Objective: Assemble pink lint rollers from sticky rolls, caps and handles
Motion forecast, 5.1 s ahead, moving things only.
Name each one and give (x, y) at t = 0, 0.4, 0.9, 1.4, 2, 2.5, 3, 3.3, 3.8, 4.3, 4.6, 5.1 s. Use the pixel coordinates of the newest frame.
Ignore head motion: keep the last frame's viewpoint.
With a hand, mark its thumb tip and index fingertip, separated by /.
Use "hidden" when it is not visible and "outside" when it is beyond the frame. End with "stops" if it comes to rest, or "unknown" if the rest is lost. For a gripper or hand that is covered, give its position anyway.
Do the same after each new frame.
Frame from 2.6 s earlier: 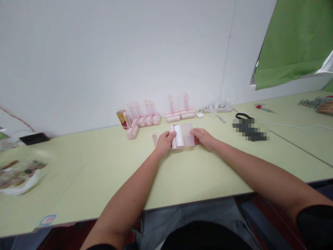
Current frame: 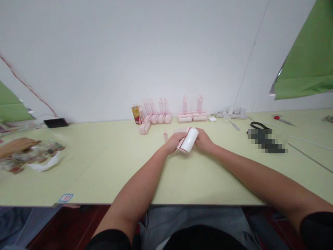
white sticky roll: (190, 140) (188, 149) (187, 151) (188, 141) (190, 141) (191, 144) (191, 144) (191, 144) (191, 143) (190, 139) (189, 137) (190, 140)
pink roller frame: (183, 140) (190, 141) (191, 143) (190, 135) (191, 136) (193, 139) (193, 140) (193, 140) (193, 138) (193, 134) (193, 133) (194, 136)
left hand: (187, 132)/(189, 136) (191, 142)/(189, 147) (190, 143)/(187, 148) unknown
right hand: (196, 137)/(189, 131) (201, 147)/(194, 140) (201, 152)/(192, 143) (200, 144)/(196, 137) (200, 145)/(196, 140) (199, 147)/(194, 141) (199, 148)/(194, 142) (199, 148)/(194, 142) (199, 146)/(193, 139) (197, 145)/(192, 135) (197, 144)/(193, 133) (197, 148)/(191, 134)

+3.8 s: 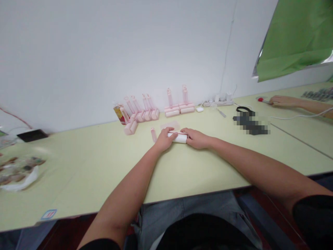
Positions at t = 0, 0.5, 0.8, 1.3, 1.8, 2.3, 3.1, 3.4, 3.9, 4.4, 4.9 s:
white sticky roll: (178, 138) (177, 134) (175, 132) (177, 135) (178, 136) (177, 135) (174, 140) (174, 140) (175, 133) (173, 129) (175, 132)
pink roller frame: (180, 133) (180, 129) (179, 127) (181, 130) (181, 131) (181, 128) (184, 125) (186, 129) (181, 129) stops
right hand: (187, 140)/(181, 134) (185, 139)/(179, 129) (184, 139)/(180, 127) (183, 143)/(177, 128) (185, 142)/(177, 128) (187, 137)/(177, 122) (193, 133)/(186, 125) (192, 131)/(189, 126) (192, 126)/(189, 121) (185, 132)/(182, 127) (184, 136)/(179, 129)

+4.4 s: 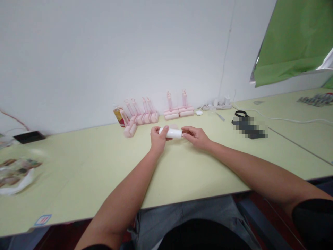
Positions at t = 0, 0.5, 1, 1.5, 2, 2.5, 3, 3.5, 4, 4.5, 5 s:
white sticky roll: (172, 133) (174, 136) (174, 138) (175, 138) (176, 138) (178, 139) (177, 139) (178, 139) (161, 126) (136, 128) (146, 130)
round pink end cap: (183, 133) (183, 138) (179, 142) (179, 140) (182, 139) (185, 137) (184, 138) (185, 139) stops
left hand: (167, 126)/(161, 129) (169, 127)/(163, 130) (170, 128)/(165, 132) (171, 131)/(165, 134) (172, 131)/(165, 135) (176, 135)/(169, 140) (176, 137)/(169, 141) (180, 146)/(173, 141) (161, 124)/(155, 124) (141, 125)/(133, 125) (152, 131)/(141, 130)
right hand: (185, 136)/(181, 130) (184, 139)/(179, 133) (184, 140)/(181, 135) (186, 139)/(182, 134) (186, 138)/(183, 133) (189, 137)/(183, 133) (189, 139)/(180, 133) (189, 140)/(181, 133) (189, 138)/(184, 132) (191, 131)/(188, 129) (194, 131)/(191, 129)

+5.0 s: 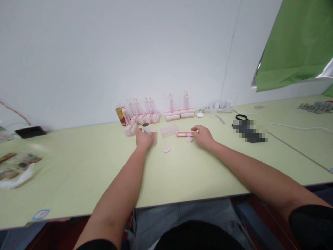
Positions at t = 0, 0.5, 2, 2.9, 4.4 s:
pink roller frame: (186, 134) (182, 134) (176, 136) stops
translucent pink handle: (155, 138) (155, 138) (163, 132) (180, 133) hidden
left hand: (153, 131)/(142, 130) (161, 138)/(154, 138) (165, 138)/(161, 133) (172, 134)/(176, 129) (189, 142)/(184, 144)
right hand: (194, 132)/(191, 130) (192, 135)/(189, 134) (182, 146)/(181, 128) (191, 125)/(188, 125) (186, 134)/(182, 135)

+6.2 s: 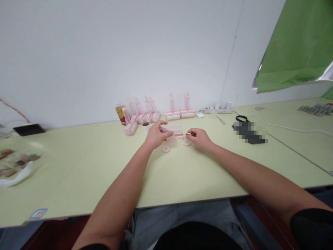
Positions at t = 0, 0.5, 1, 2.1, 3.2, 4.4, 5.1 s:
round pink end cap: (187, 143) (187, 143) (187, 143) hidden (181, 143) (177, 142) (178, 142)
pink lint roller with handle: (131, 126) (131, 126) (131, 126) (131, 126) (131, 126) (129, 126) (155, 107)
translucent roller cover: (134, 128) (134, 128) (134, 128) (134, 128) (134, 128) (132, 128) (162, 110)
left hand: (171, 132)/(167, 124) (163, 131)/(158, 124) (162, 132)/(158, 122) (179, 137)/(179, 140) (174, 147)/(172, 146) (135, 132)/(124, 131) (159, 119)/(155, 117)
right hand: (187, 136)/(187, 137) (184, 139)/(183, 140) (184, 140)/(183, 141) (182, 141)/(181, 139) (186, 142)/(182, 143) (185, 147)/(179, 144) (183, 138)/(180, 131)

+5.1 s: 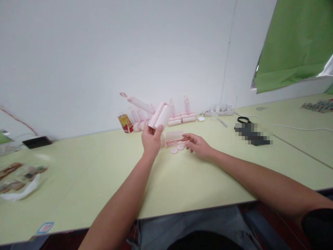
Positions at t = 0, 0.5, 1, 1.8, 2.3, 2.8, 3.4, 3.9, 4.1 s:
pink lint roller with handle: (157, 115) (181, 141) (164, 137) (164, 138) (176, 144) (184, 145) (193, 146) (186, 150) (186, 151)
translucent roller cover: (163, 117) (189, 139) (196, 128) (198, 132) (199, 132) stops
left hand: (161, 126)/(157, 124) (180, 140)/(179, 147) (162, 134)/(160, 142) (163, 135)/(161, 144) (178, 144)/(173, 149) (181, 146)/(180, 147) (182, 152)/(186, 148) (186, 152)/(184, 145) (183, 149)/(182, 141)
right hand: (186, 143)/(182, 136) (187, 143)/(184, 140) (193, 132)/(194, 126) (207, 133)/(204, 124) (194, 132)/(191, 128) (189, 138)/(189, 135) (192, 136)/(190, 135) (184, 148)/(183, 139) (183, 149)/(181, 139)

